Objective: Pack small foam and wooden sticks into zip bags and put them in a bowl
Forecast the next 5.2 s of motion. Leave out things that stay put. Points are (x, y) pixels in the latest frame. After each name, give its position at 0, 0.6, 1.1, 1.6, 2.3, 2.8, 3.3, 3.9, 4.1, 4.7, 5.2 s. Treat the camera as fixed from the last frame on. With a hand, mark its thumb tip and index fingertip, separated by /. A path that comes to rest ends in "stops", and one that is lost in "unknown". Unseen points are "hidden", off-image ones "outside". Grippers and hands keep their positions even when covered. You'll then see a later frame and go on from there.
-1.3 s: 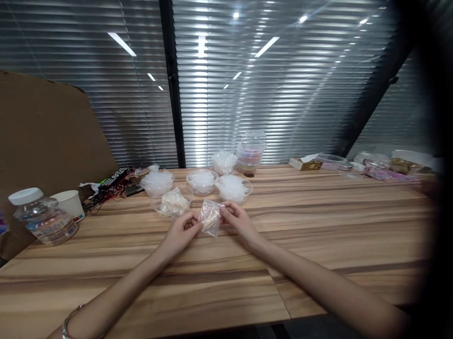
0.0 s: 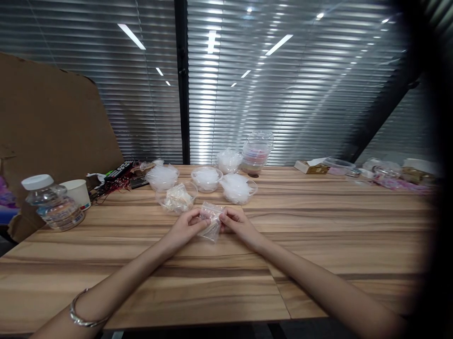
small zip bag with pale sticks: (211, 221) (210, 218) (214, 230) (198, 200) hidden hidden hidden hidden hidden hidden hidden
clear plastic bowl of filled bags: (177, 200) (177, 200) (177, 200) (177, 200) (194, 203) (204, 206) (210, 212) (204, 203) (197, 202) (192, 201) (190, 200)
left hand: (211, 220)/(213, 218) (210, 218)/(209, 211) (216, 231)/(217, 226) (201, 208)/(194, 191) unknown
right hand: (222, 216)/(223, 226) (221, 218)/(223, 224) (221, 222)/(227, 232) (227, 211)/(221, 214) (225, 214)/(219, 219) (232, 205)/(226, 201) (223, 218)/(218, 196) (243, 203)/(236, 197) (252, 222)/(266, 223) (252, 206)/(245, 207) (260, 193)/(242, 182)

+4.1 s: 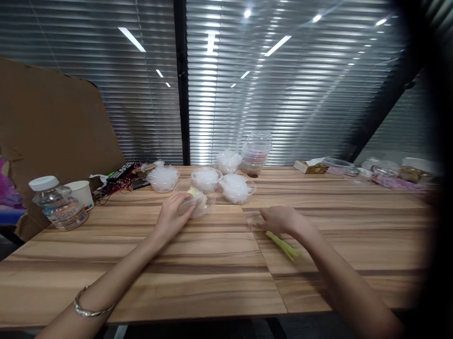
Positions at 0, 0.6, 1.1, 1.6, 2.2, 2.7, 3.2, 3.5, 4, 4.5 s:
clear plastic bowl of filled bags: (197, 202) (192, 200) (190, 200) (182, 197) stops
small clear zip bag: hidden hidden hidden hidden (222, 193) (203, 209) (204, 214) (207, 229) (213, 232) (213, 231)
left hand: (194, 206)/(194, 197) (189, 201)/(189, 193) (195, 211)/(203, 206) (181, 200)/(184, 198) (202, 213)/(200, 190) (211, 220)/(203, 200) (212, 221)/(206, 203) (217, 241)/(214, 219) (223, 250)/(222, 220) (222, 250)/(219, 214)
right hand: (251, 221)/(265, 222) (251, 205)/(244, 207) (258, 192)/(241, 183) (257, 199)/(239, 187) (244, 205)/(232, 183) (230, 232)/(205, 224) (232, 215)/(219, 205) (230, 236)/(210, 238) (222, 239)/(209, 237) (224, 245)/(203, 246)

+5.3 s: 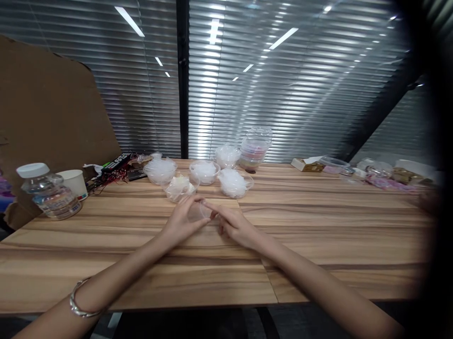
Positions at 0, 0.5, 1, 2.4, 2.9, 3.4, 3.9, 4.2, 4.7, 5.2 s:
small clear zip bag: (200, 212) (199, 211) (200, 211) (201, 221) (191, 212) (190, 211) (196, 221) (196, 220) (196, 220) (198, 224)
yellow foam and stick bundle: hidden (232, 220) (220, 213) (220, 213) (218, 218) (221, 212) (211, 223) (210, 214) (209, 216) (210, 226)
left hand: (209, 219)/(207, 200) (210, 218)/(206, 202) (210, 217)/(204, 201) (214, 229)/(214, 224) (202, 209)/(204, 211) (201, 207)/(202, 210) (208, 217)/(211, 216) (208, 220)/(209, 221) stops
right hand: (221, 221)/(206, 205) (226, 207)/(218, 203) (223, 206)/(220, 201) unknown

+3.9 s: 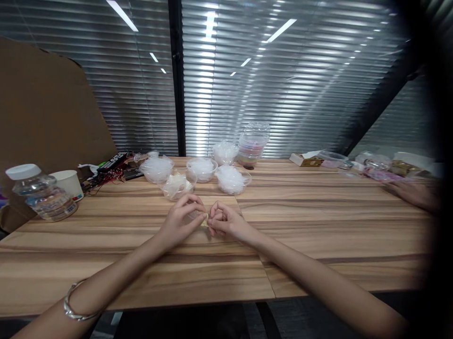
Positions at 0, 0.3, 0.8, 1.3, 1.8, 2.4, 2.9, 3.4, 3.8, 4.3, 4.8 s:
yellow foam and stick bundle: (208, 220) (208, 211) (206, 214) (207, 223) (211, 206) (210, 204) (210, 206) (217, 189) (213, 197) (215, 207) (209, 213)
left hand: (205, 215)/(208, 213) (205, 217)/(207, 218) (206, 216)/(208, 215) (203, 217)/(207, 217) (208, 222)/(212, 220) (207, 219)/(200, 193) (210, 225)/(203, 193) (209, 228)/(204, 195) (207, 224)/(206, 196) (209, 229)/(208, 203) (209, 233)/(208, 203)
right hand: (210, 220)/(213, 218) (214, 211)/(219, 208) (215, 213)/(219, 212) (213, 222)/(217, 222) (218, 208)/(212, 202) (217, 210)/(211, 192) (217, 208)/(213, 203) (224, 198)/(220, 192) (220, 203)/(220, 199) (220, 206)/(221, 195) (214, 212)/(218, 201)

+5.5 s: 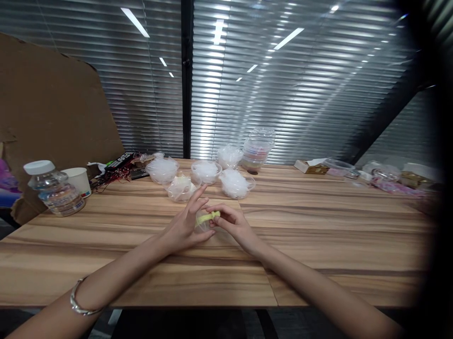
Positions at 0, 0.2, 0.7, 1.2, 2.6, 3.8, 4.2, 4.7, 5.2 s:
small clear zip bag: (203, 224) (202, 225) (204, 227) (201, 232) (203, 240) (206, 227) stops
yellow foam and stick bundle: (209, 218) (207, 219) (207, 223) (205, 224) (196, 244) (201, 230) (208, 228) stops
left hand: (212, 231)/(212, 201) (212, 231)/(212, 200) (213, 236)/(217, 205) (207, 221)/(209, 201) (214, 234)/(213, 212) (211, 221)/(210, 218) (208, 217)/(212, 213) (206, 215)/(206, 213) (206, 216)/(203, 216)
right hand: (216, 218)/(209, 211) (214, 218)/(213, 212) (212, 223)/(209, 219) (213, 218)/(214, 220) (210, 231)/(214, 217) (216, 215)/(209, 213) (211, 223)/(207, 215) (213, 219)/(208, 209) (216, 212)/(216, 219)

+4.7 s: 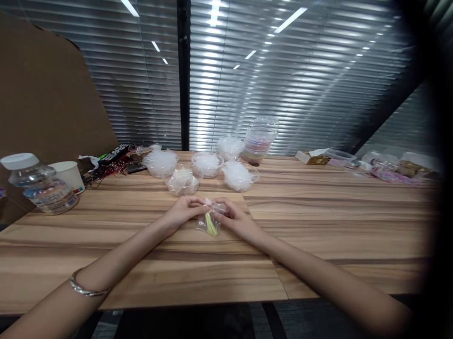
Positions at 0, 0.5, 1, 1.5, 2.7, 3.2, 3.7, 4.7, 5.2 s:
small clear zip bag: (210, 218) (211, 219) (215, 226) (214, 228) (216, 232) (216, 226) (217, 218) (215, 224) (214, 216)
yellow foam and stick bundle: (210, 223) (212, 224) (216, 229) (216, 230) (219, 236) (217, 230) (218, 220) (217, 228) (216, 219)
left hand: (211, 209)/(210, 207) (211, 211)/(207, 211) (214, 213)/(210, 215) (215, 214)/(212, 217) (215, 215)/(213, 220) (212, 209)/(207, 219) (207, 202)/(206, 210) (211, 209)/(209, 216) (208, 201)/(206, 209)
right hand: (218, 213)/(212, 203) (220, 206)/(221, 213) (219, 210)/(219, 217) (218, 212)/(219, 221) (216, 216)/(217, 223) (219, 210)/(221, 217) (223, 203)/(227, 210) (218, 209)/(220, 215) (224, 203)/(226, 209)

